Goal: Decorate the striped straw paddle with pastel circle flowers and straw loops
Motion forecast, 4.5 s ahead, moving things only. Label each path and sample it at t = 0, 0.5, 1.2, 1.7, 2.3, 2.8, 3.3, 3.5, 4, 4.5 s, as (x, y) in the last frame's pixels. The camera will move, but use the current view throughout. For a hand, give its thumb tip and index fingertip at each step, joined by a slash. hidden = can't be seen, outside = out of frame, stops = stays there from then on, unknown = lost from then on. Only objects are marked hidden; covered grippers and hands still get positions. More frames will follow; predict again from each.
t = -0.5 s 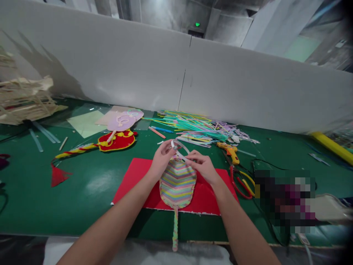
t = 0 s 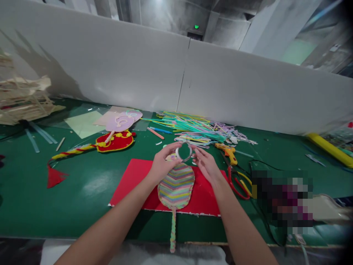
white tape roll: (184, 152) (191, 156) (189, 157) (194, 163) (191, 157) stops
left hand: (183, 161)/(181, 146) (186, 162)/(187, 149) (184, 162)/(187, 163) (189, 173)/(191, 173) (187, 168)/(191, 160) (185, 164)/(190, 161) (185, 162)/(186, 165) (185, 163)/(187, 163) stops
right hand: (196, 151)/(193, 147) (197, 150)/(194, 155) (190, 153)/(186, 158) (192, 154)/(186, 150) (194, 150)/(188, 153) (194, 150)/(188, 152) (198, 150)/(194, 146) (198, 151)/(194, 146) (195, 151)/(190, 143) (196, 151)/(189, 146)

